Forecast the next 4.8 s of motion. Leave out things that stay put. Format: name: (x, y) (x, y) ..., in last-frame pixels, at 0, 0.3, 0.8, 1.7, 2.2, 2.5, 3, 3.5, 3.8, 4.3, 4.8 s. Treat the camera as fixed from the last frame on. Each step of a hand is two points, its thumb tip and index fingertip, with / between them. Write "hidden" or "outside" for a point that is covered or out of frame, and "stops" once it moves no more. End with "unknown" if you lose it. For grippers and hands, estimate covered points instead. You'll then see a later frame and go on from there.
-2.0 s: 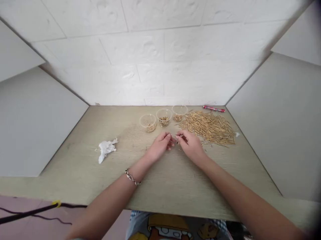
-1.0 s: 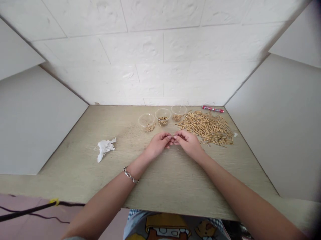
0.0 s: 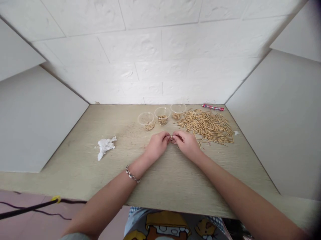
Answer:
right hand: (174, 137)/(171, 139) (174, 137)/(171, 137) (176, 133)/(175, 138) (176, 132)/(179, 140) (175, 132)/(178, 140) (176, 131)/(177, 139) (175, 132)/(178, 139) (175, 131)/(179, 139) (175, 132)/(178, 139) (175, 131)/(178, 139) (175, 133)/(176, 140)

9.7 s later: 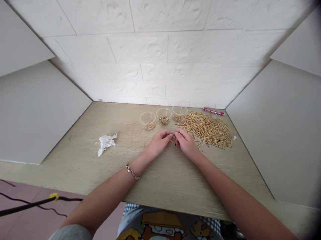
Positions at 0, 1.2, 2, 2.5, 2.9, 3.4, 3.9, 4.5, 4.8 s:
left hand: (173, 136)/(175, 138) (175, 136)/(176, 139) (173, 138)/(172, 146) (172, 138)/(173, 146) (172, 138)/(171, 146) (172, 138)/(171, 146) (171, 139)/(170, 147) (173, 134)/(175, 132) (175, 136)/(175, 136)

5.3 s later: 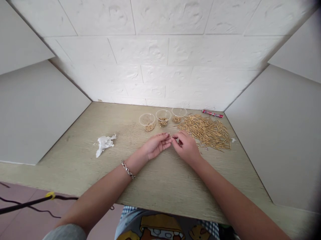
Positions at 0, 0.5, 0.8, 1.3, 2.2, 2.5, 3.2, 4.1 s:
right hand: (173, 140)/(172, 140) (172, 141)/(170, 141) (174, 139)/(172, 139) (174, 141)/(171, 140) (183, 141)/(182, 144) (177, 140)/(176, 142) (175, 140)/(173, 138) (175, 139)/(174, 139)

